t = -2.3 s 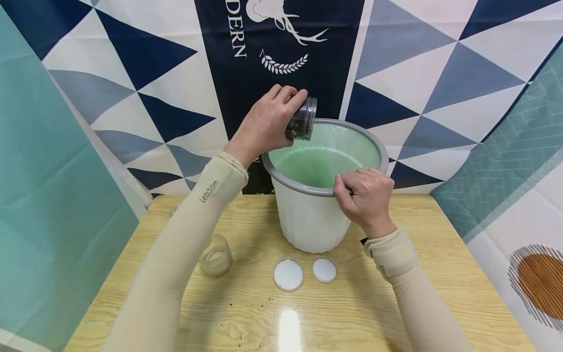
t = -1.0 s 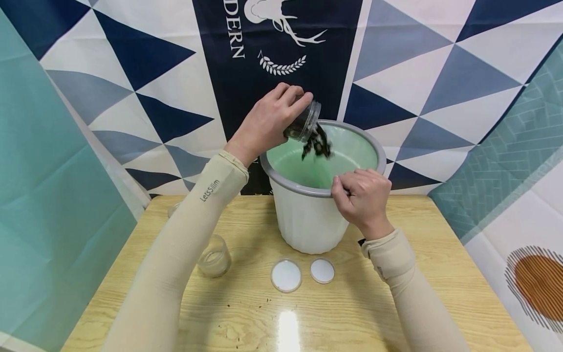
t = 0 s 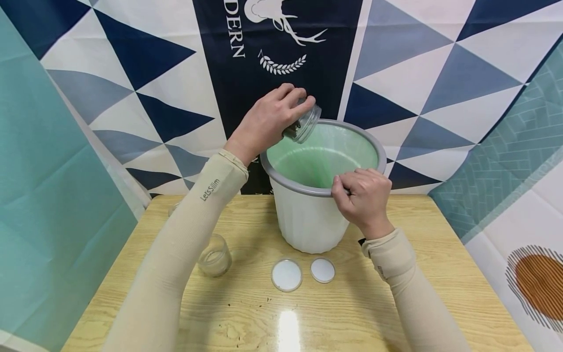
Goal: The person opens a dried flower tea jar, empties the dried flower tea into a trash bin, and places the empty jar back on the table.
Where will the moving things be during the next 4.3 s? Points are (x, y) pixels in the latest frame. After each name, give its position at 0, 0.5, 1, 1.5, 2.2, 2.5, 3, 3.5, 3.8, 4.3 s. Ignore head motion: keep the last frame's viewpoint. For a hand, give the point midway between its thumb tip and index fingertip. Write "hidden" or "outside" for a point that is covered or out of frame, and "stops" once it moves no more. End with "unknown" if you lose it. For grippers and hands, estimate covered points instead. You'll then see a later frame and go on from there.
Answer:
clear tea jar: (302, 122) (301, 124) (301, 124) (302, 126) (302, 128) (302, 126) (289, 121) (277, 154) (275, 197) (260, 217)
left hand: (308, 107) (311, 108) (312, 109) (313, 113) (313, 114) (312, 112) (301, 119) (292, 155) (285, 198) (263, 214)
right hand: (353, 188) (353, 188) (353, 188) (353, 188) (353, 188) (353, 188) (348, 183) (334, 168) (294, 196) (273, 216)

